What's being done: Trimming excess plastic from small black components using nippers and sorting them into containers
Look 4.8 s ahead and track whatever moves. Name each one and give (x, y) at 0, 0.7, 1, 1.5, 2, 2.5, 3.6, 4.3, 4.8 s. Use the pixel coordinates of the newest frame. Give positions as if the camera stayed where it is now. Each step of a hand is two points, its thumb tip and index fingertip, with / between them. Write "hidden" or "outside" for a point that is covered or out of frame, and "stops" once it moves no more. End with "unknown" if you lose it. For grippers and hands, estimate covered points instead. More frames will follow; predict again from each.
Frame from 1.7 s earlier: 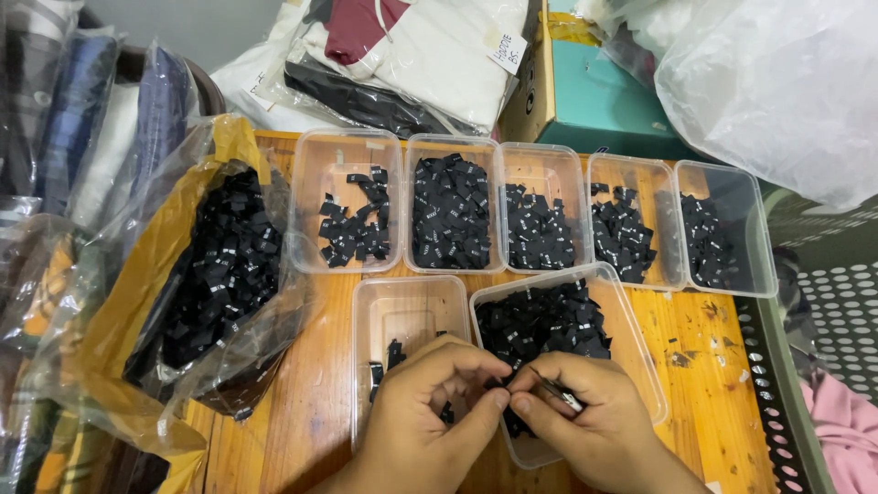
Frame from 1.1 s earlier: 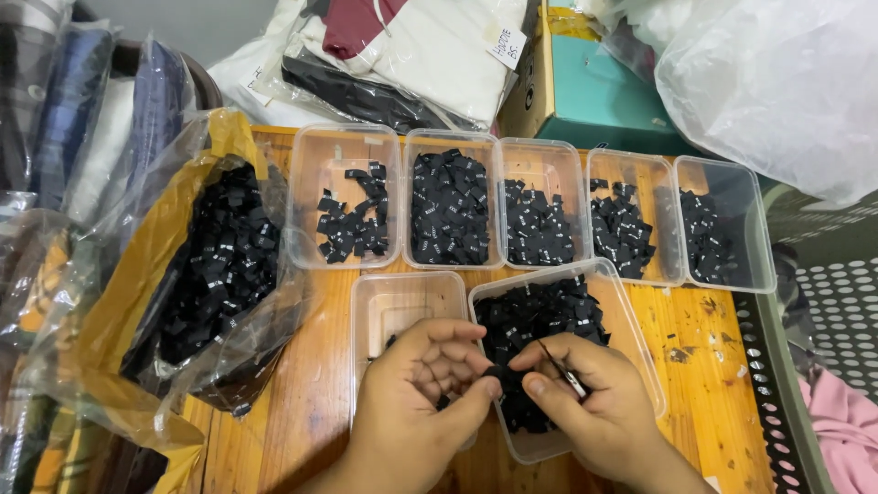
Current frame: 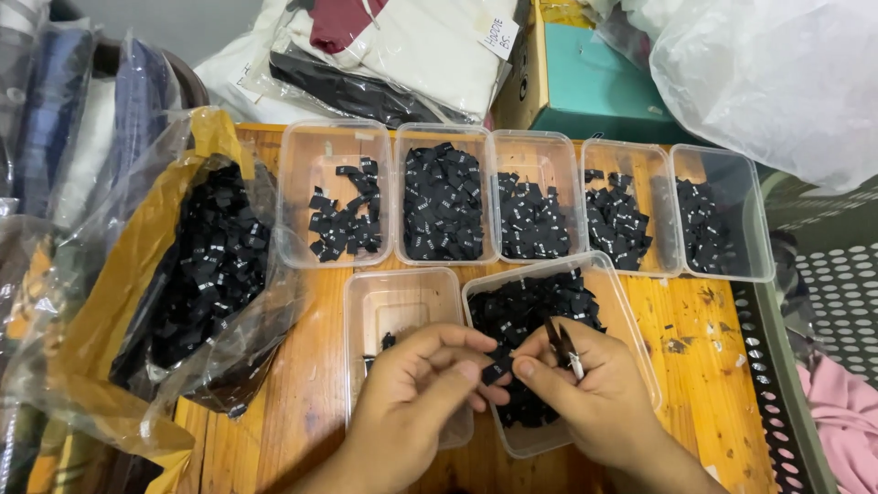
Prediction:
black-bladed thread nippers: (565, 351) (513, 361) (504, 361) (510, 370) (505, 367) (504, 365) (508, 372) (508, 361) (514, 360)
small black label: (497, 369) (486, 355) (481, 353) (483, 357) (481, 355) (481, 355) (486, 362) (492, 361) (492, 356)
left hand: (478, 363)/(496, 350) (477, 361)/(484, 357) (469, 355)/(477, 352) (473, 361)/(476, 358) (476, 360)/(482, 360) (476, 359)/(481, 362) (478, 366)/(484, 369) (479, 366)/(488, 369) (479, 363)/(483, 350)
right hand: (517, 362)/(517, 370) (529, 367)/(494, 373) (519, 380)/(495, 375) (511, 384)/(494, 383) (510, 380)/(491, 383) (509, 380)/(495, 385) (515, 386)/(494, 382) (517, 375)/(507, 381) (525, 372)/(507, 380)

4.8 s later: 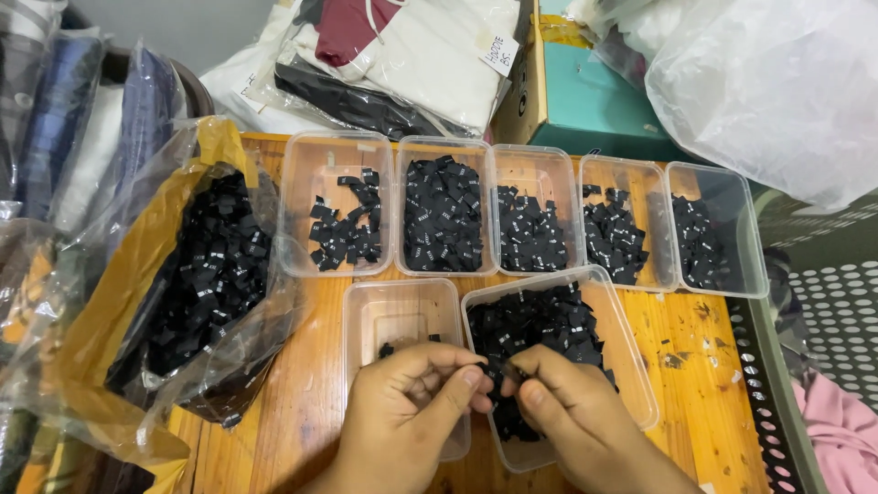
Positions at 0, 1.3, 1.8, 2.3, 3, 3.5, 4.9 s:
black-bladed thread nippers: (513, 373) (504, 388) stops
left hand: (479, 375)/(483, 363) (474, 376)/(483, 376) (475, 378)/(482, 375) (477, 379)/(485, 379) (477, 381)/(485, 380) (479, 383)/(487, 386) (480, 383)/(487, 389)
right hand: (524, 385)/(506, 394) (511, 402)/(489, 409) (511, 404)/(487, 407) (513, 401)/(489, 401) stops

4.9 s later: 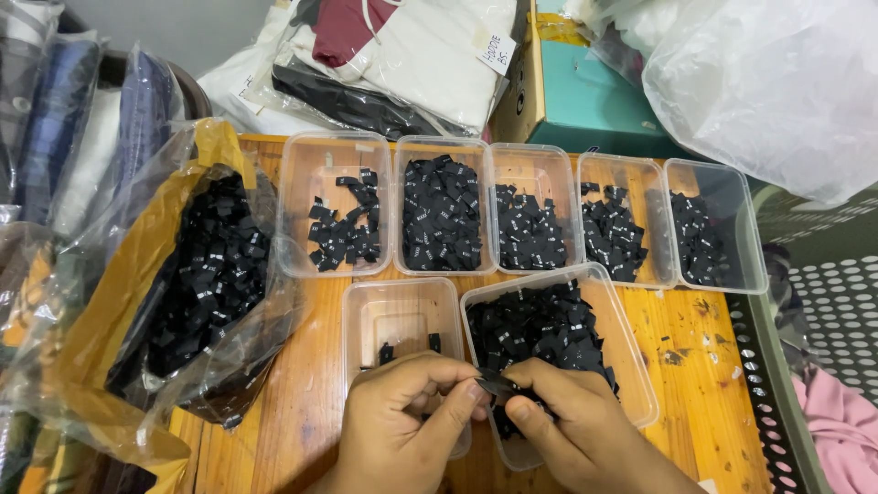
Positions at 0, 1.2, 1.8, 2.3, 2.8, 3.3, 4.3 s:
black-bladed thread nippers: (503, 388) (549, 368) (592, 314) (584, 244) hidden hidden (568, 350)
small black label: (481, 381) (515, 380) hidden hidden hidden hidden hidden
left hand: (477, 381)/(485, 387) (486, 385)/(485, 341) (482, 386)/(489, 352) (484, 380)/(497, 365) (511, 388)/(534, 376) (502, 380)/(525, 362) (468, 375)/(484, 355)
right hand: (514, 403)/(493, 400) (521, 381)/(511, 374) (557, 332)/(556, 333) (577, 249)/(564, 239) unknown

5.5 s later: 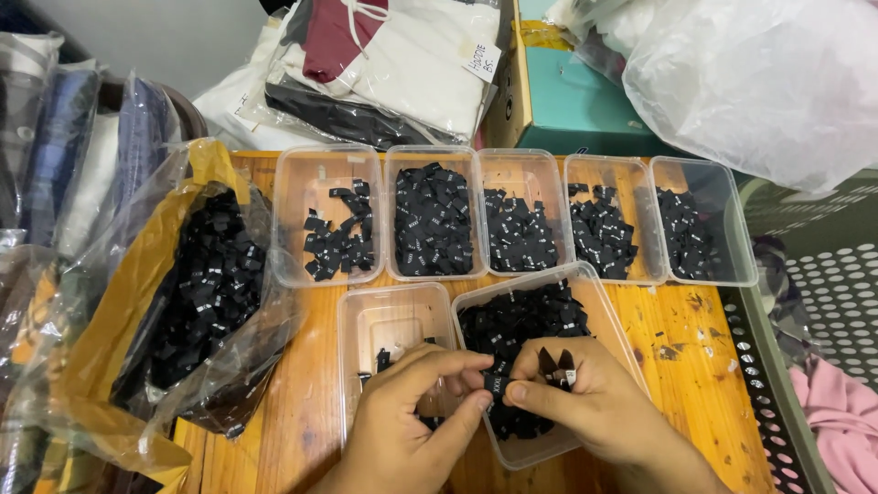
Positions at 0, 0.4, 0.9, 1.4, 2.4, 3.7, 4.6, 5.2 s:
black-bladed thread nippers: (558, 370) (551, 373) (513, 257) (513, 251) (539, 340) (522, 349) (541, 350) (544, 354)
left hand: (484, 394)/(490, 362) (482, 392)/(489, 368) (522, 479)/(497, 416) (482, 450)/(474, 418) (435, 358)/(437, 334) (439, 369)/(444, 344) (481, 388)/(484, 371) (473, 386)/(470, 361)
right hand: (507, 389)/(519, 399) (504, 381)/(513, 390) (490, 265)/(500, 270) (487, 264)/(496, 256) (535, 355)/(501, 322) (501, 361)/(494, 355) (501, 379)/(493, 381) (501, 380)/(501, 385)

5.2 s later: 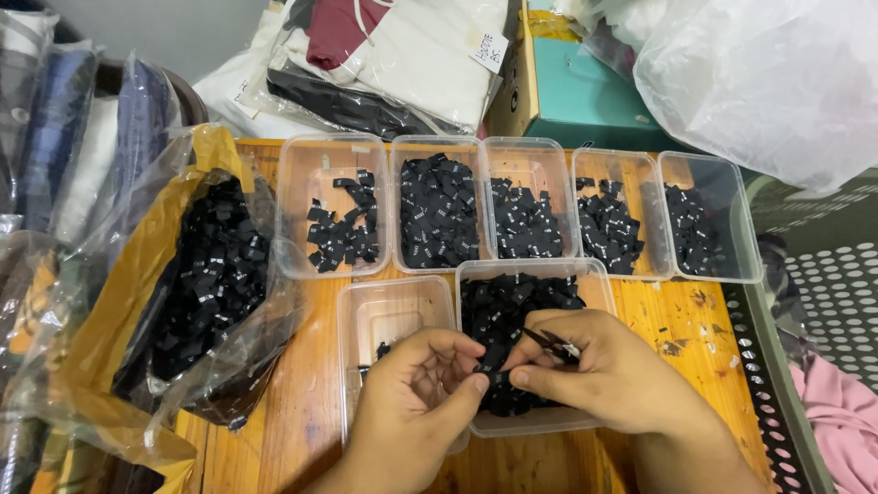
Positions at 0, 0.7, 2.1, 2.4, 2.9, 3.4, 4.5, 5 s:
black-bladed thread nippers: (556, 347) (653, 230) (557, 341) (546, 361) (549, 370) (509, 350) (494, 368) (493, 369)
small black label: hidden hidden (497, 371) (490, 371) (484, 370) (468, 363) (459, 359) (456, 357)
left hand: (483, 379)/(481, 354) (477, 373)/(479, 352) (489, 391)/(493, 363) (486, 380)/(482, 365) (483, 378)/(487, 360) (461, 370)/(450, 365) (451, 365)/(456, 353) (451, 365)/(454, 356)
right hand: (512, 372)/(512, 378) (644, 228)/(649, 231) (507, 355)/(511, 366) (498, 371)/(502, 377) (491, 382)/(502, 390) (521, 366)/(490, 341) (499, 392)/(490, 360) (499, 388)/(486, 363)

